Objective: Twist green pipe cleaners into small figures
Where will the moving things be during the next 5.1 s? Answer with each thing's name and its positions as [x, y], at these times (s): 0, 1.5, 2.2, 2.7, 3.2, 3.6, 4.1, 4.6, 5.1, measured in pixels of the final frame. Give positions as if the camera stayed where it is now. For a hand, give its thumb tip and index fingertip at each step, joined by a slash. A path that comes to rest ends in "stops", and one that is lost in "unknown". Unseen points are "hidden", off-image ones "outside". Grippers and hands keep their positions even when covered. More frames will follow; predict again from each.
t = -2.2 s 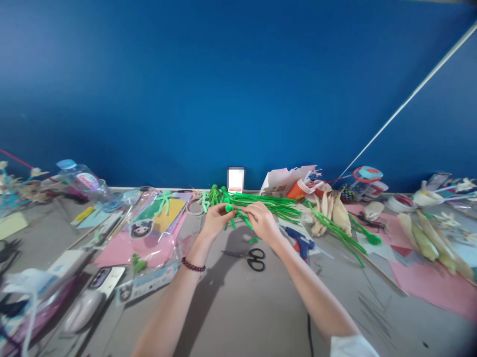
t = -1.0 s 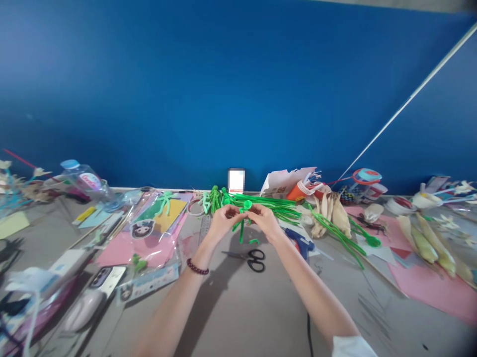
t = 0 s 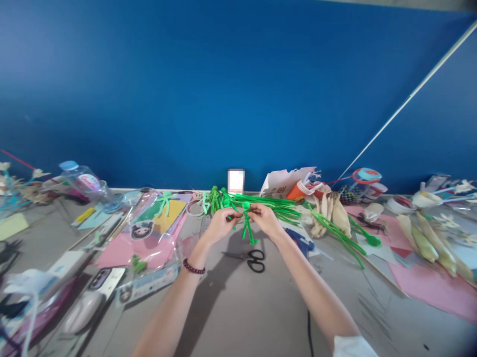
bright green pipe cleaner figure: [247, 219] hidden [209, 219] [238, 223] [241, 222] [243, 224] [244, 223] [239, 220] [243, 221]
right hand: [248, 214]/[249, 210] [244, 216]/[241, 216] [239, 218]/[238, 218] [240, 217]/[240, 215] [241, 215]/[243, 215] [242, 215]/[246, 215] [243, 214]/[244, 213] [242, 215]/[241, 215] [246, 215]/[246, 217]

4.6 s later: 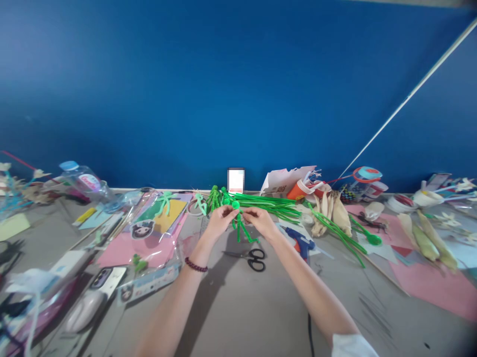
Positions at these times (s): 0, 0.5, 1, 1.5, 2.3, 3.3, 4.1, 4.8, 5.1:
bright green pipe cleaner figure: [239, 219] [243, 220] [247, 225] [243, 225] [247, 231] [244, 234] stops
olive green pipe cleaner figure: [214, 196] [214, 196] [214, 196] [216, 195] [236, 212] [256, 195] [248, 184] [251, 184] [252, 186]
left hand: [241, 211]/[237, 217] [238, 211]/[236, 208] [215, 196]/[210, 193] [217, 193]/[213, 191] [235, 211]/[235, 207] [236, 229]/[247, 228] [241, 229]/[247, 231] stops
right hand: [243, 214]/[241, 214] [246, 214]/[246, 216] [246, 217]/[246, 222] [244, 220]/[244, 216] [241, 213]/[240, 216] [259, 194]/[259, 194] [256, 185]/[252, 183] [256, 184]/[254, 184] [257, 182]/[256, 185]

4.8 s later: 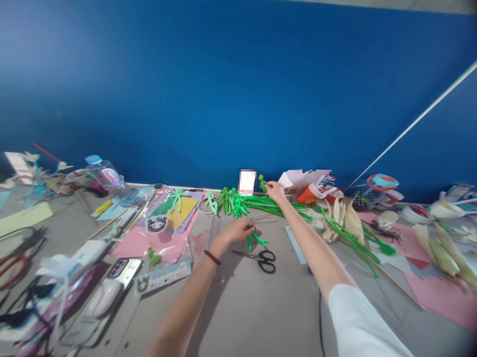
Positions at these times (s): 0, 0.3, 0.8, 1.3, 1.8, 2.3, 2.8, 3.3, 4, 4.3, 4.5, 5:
bright green pipe cleaner figure: [254, 237] [254, 237] [258, 216] [239, 217] stops
bright green pipe cleaner figure: [238, 205] [238, 205] [238, 205] [213, 198] [243, 209] [245, 212] [254, 215] [251, 212] [245, 214] [245, 217] [232, 210] [213, 213]
left hand: [252, 229]/[257, 231] [253, 229]/[258, 232] [254, 222]/[260, 220] [212, 192]/[217, 190] [241, 204]/[240, 186] [246, 206]/[245, 207] [250, 211]/[251, 213] [249, 207]/[248, 212] [249, 205]/[243, 212] [250, 207]/[243, 215] [232, 202]/[228, 209] [216, 206]/[212, 204]
right hand: [266, 186]/[264, 185] [267, 184]/[267, 186] [263, 190]/[261, 189] [248, 207]/[247, 212] [247, 204]/[243, 207] [251, 206]/[251, 203] [255, 206]/[256, 209] [255, 205]/[251, 207] [251, 210]/[251, 214] [252, 211]/[249, 215] [249, 214]/[245, 214] [237, 206]/[234, 205]

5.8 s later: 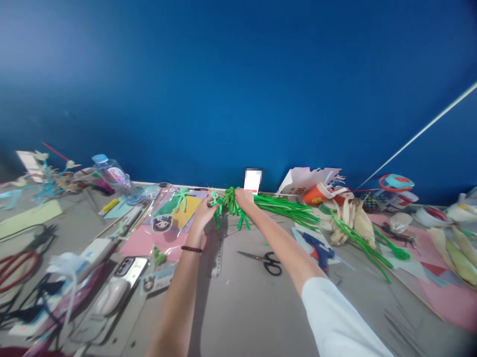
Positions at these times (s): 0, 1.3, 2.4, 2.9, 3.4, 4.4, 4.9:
bright green pipe cleaner figure: [217, 208] [218, 208] [215, 200] [216, 199] [233, 202] [237, 200] [237, 200]
olive green pipe cleaner figure: [230, 199] [227, 200] [229, 201] [229, 192] [242, 196] [248, 214] [247, 215]
left hand: [218, 205]/[214, 200] [216, 205]/[214, 199] [217, 201]/[213, 190] [215, 199]/[210, 193] [232, 206]/[231, 196] [250, 205]/[246, 211] [246, 206]/[242, 213]
right hand: [239, 197]/[237, 197] [231, 202]/[229, 205] [232, 200]/[232, 199] [233, 189]/[230, 189] [250, 193]/[249, 193] [257, 214]/[253, 210] [255, 216]/[249, 215]

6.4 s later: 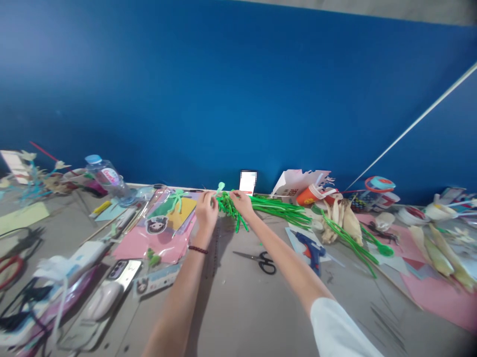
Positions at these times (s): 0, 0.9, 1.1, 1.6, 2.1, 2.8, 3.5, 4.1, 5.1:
pale mint pipe cleaner figure: [219, 192] [254, 201] [253, 203] [251, 210] [250, 210] [258, 217] stops
left hand: [214, 199]/[218, 194] [247, 203]/[238, 189] [248, 205]/[248, 204] [252, 210]/[248, 211] [253, 210]/[248, 212] [257, 214]/[254, 216] [257, 214]/[252, 214] [249, 208]/[251, 203] [250, 212]/[252, 214]
right hand: [231, 194]/[229, 195] [259, 208]/[259, 204] [258, 211]/[258, 207] [254, 218]/[255, 222] [250, 220]/[251, 223] [261, 212]/[255, 209] [255, 212]/[254, 217] [257, 211]/[258, 216] [254, 212]/[254, 218]

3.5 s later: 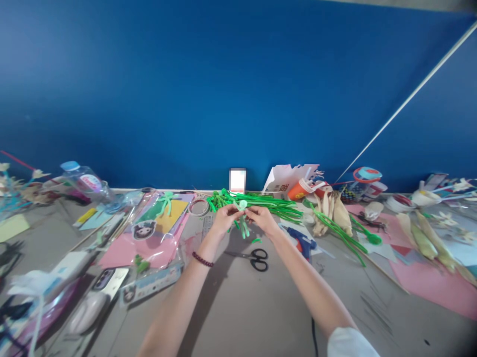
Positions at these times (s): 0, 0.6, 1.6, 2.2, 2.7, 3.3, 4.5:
left hand: [246, 213]/[241, 213] [237, 207]/[240, 202] [238, 211]/[241, 213] [242, 211]/[243, 216] [243, 210]/[243, 213] stops

